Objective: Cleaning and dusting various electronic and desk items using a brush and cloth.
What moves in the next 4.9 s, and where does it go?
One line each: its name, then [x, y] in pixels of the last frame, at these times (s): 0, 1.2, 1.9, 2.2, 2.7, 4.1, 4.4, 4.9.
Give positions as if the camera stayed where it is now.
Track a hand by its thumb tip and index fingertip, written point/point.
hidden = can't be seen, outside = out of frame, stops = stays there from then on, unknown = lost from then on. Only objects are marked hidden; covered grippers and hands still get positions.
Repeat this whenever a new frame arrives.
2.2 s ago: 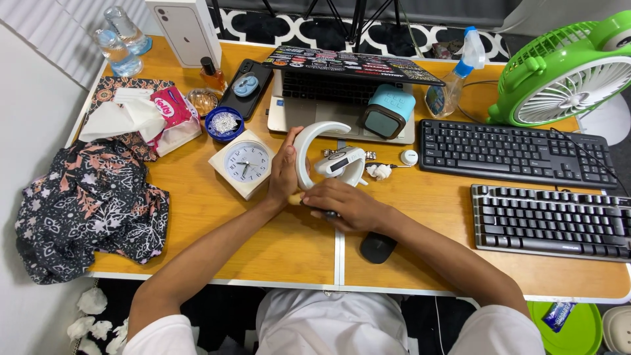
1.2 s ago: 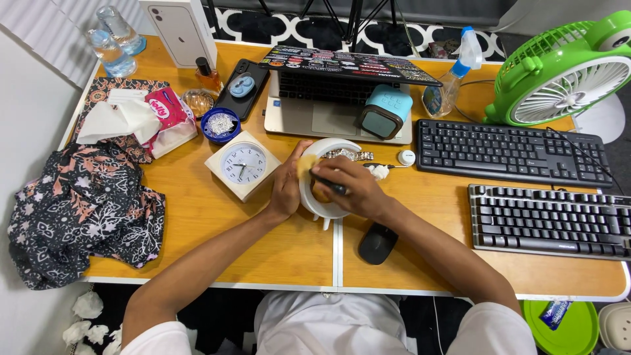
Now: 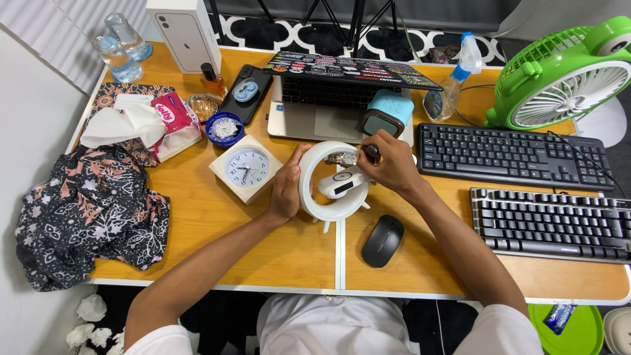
black-handled brush with yellow bristles: [369, 153] [373, 153] [342, 166] [316, 210] [340, 168] [372, 148] [367, 149] [322, 184]
right hand: [359, 155]/[364, 146] [359, 151]/[366, 144] [333, 171]/[335, 156] [316, 219]/[309, 203] [332, 172]/[338, 156] [360, 148]/[365, 139] [355, 149]/[363, 141] [322, 207]/[315, 188]

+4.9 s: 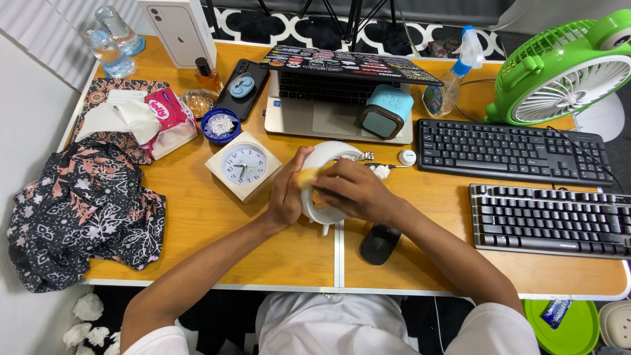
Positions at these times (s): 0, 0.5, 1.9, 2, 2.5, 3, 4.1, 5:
white G-shaped charger lamp: [325, 177] [325, 174] [323, 175] [322, 175] [312, 167] [312, 170] [319, 172] [316, 173]
black-handled brush with yellow bristles: [320, 183] [310, 206] [363, 172] [363, 173] [350, 184] [327, 177] [360, 164] [344, 170]
left hand: [296, 175]/[304, 145] [290, 167]/[308, 146] [288, 152]/[302, 133] [286, 149]/[302, 133] [274, 145]/[291, 130] [275, 149]/[292, 131] [279, 154]/[294, 133] [280, 156]/[293, 133]
right hand: [320, 207]/[313, 187] [317, 216]/[306, 204] [368, 197]/[354, 194] [364, 195]/[358, 192] [358, 192]/[347, 175] [340, 187]/[330, 175] [366, 172]/[360, 160] [339, 177]/[342, 169]

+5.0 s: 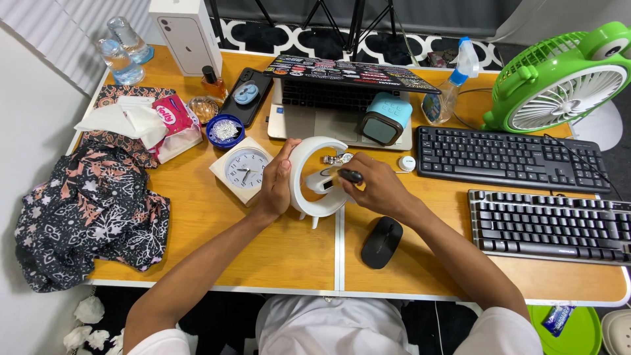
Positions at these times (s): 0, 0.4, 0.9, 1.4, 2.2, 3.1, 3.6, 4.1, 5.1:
white G-shaped charger lamp: [319, 177] [323, 180] [330, 188] [336, 180] [333, 169] [345, 208] [340, 211] [353, 230] [352, 224]
black-handled brush with yellow bristles: [346, 176] [363, 167] [338, 191] [372, 152] [380, 156] [386, 197] [390, 238] [400, 203] [413, 198]
left hand: [285, 161]/[296, 139] [288, 163]/[301, 142] [312, 179]/[327, 155] [336, 205]/[329, 151] [313, 152]/[321, 123] [367, 173]/[371, 153] [367, 180]/[372, 135] [366, 217]/[370, 163] [365, 196]/[382, 163]
right hand: [342, 182]/[344, 175] [359, 176]/[363, 170] [324, 198]/[329, 182] [355, 161]/[362, 150] [369, 164]/[366, 152] [372, 216]/[370, 194] [370, 240]/[378, 221] [391, 213]/[406, 183] [388, 202]/[401, 190]

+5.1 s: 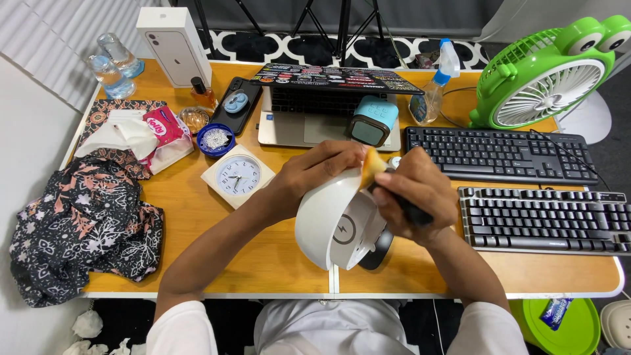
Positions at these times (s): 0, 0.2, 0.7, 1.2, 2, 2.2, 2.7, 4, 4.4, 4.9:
white G-shaped charger lamp: [338, 219] [334, 195] [328, 191] [303, 160] [315, 164] [319, 176] [309, 165] [288, 155] [290, 186] [281, 187]
black-handled brush with yellow bristles: [393, 190] [410, 160] [383, 157] [367, 183] [375, 230] [374, 182] [355, 224] [360, 210] [372, 194] [362, 221]
left hand: [351, 192]/[363, 158] [343, 179]/[345, 150] [339, 172]/[336, 135] [311, 131]/[290, 101] [325, 145]/[303, 114] [335, 164]/[324, 130] [317, 138]/[299, 102] [294, 109]/[267, 81] [321, 145]/[309, 109] [315, 151]/[317, 118]
right hand: [371, 196]/[381, 183] [393, 152]/[404, 141] [360, 179]/[382, 142] [354, 208]/[364, 183] [370, 260]/[362, 226] [357, 205]/[363, 177] [348, 251]/[336, 214] [348, 219]/[345, 194] [364, 204]/[354, 181] [364, 224]/[353, 212]

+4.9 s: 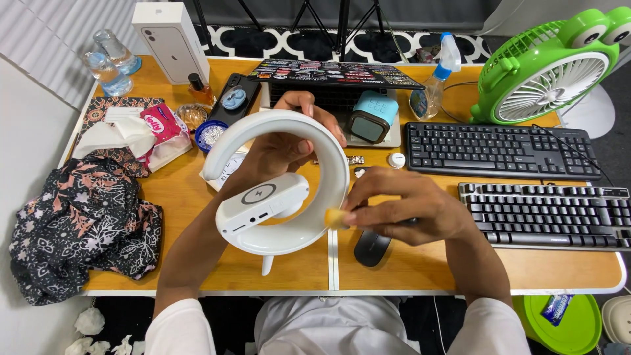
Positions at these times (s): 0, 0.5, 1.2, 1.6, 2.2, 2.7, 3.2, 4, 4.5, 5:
white G-shaped charger lamp: [278, 184] [273, 199] [310, 234] [309, 230] [322, 217] [353, 221] [374, 214] [357, 193] [348, 188] [327, 191]
black-handled brush with yellow bristles: [360, 219] [366, 200] [362, 219] [359, 209] [378, 191] [381, 198] [401, 174] [362, 172] [344, 167] [366, 182]
left hand: [312, 148]/[315, 115] [312, 170]/[319, 138] [344, 235]/[383, 188] [338, 219]/[368, 193] [350, 205]/[363, 171] [357, 188]/[374, 154] [369, 184]/[378, 150] [315, 137]/[346, 119] [305, 139]/[337, 118] [286, 141]/[318, 104]
right hand: [362, 222]/[351, 210] [357, 210]/[352, 201] [365, 229]/[343, 227] [357, 221]/[339, 216] [353, 202]/[350, 204] [353, 197]/[351, 203] [379, 175]/[385, 184] [344, 168]/[348, 153] [334, 180]/[337, 158] [344, 192]/[334, 173]

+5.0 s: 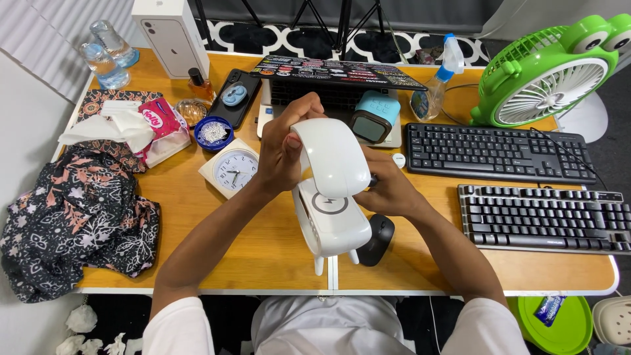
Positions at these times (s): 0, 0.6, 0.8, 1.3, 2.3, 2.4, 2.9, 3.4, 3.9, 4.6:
white G-shaped charger lamp: [331, 189] [326, 189] [320, 183] [298, 174] [287, 177] [292, 183] [303, 196] [283, 165] [294, 128] [330, 92]
black-handled brush with yellow bristles: [369, 181] [366, 185] [362, 187] [358, 204] [351, 204] [351, 192] [345, 177] [346, 185] [364, 152] [417, 99]
left hand: [292, 138]/[323, 102] [290, 153]/[321, 119] [286, 153]/[317, 107] [257, 152]/[290, 102] [252, 155]/[280, 108] [257, 163]/[285, 113] [300, 175]/[294, 132] [252, 154]/[272, 103] [247, 108]/[257, 64] [287, 72]/[296, 48]
right hand: [347, 191]/[337, 172] [351, 223]/[330, 175] [353, 217]/[331, 175] [355, 204]/[338, 196] [344, 229]/[331, 208] [339, 222]/[326, 198] [335, 188]/[329, 170] [336, 199]/[334, 180] [372, 162]/[360, 149] [427, 106]/[423, 88]

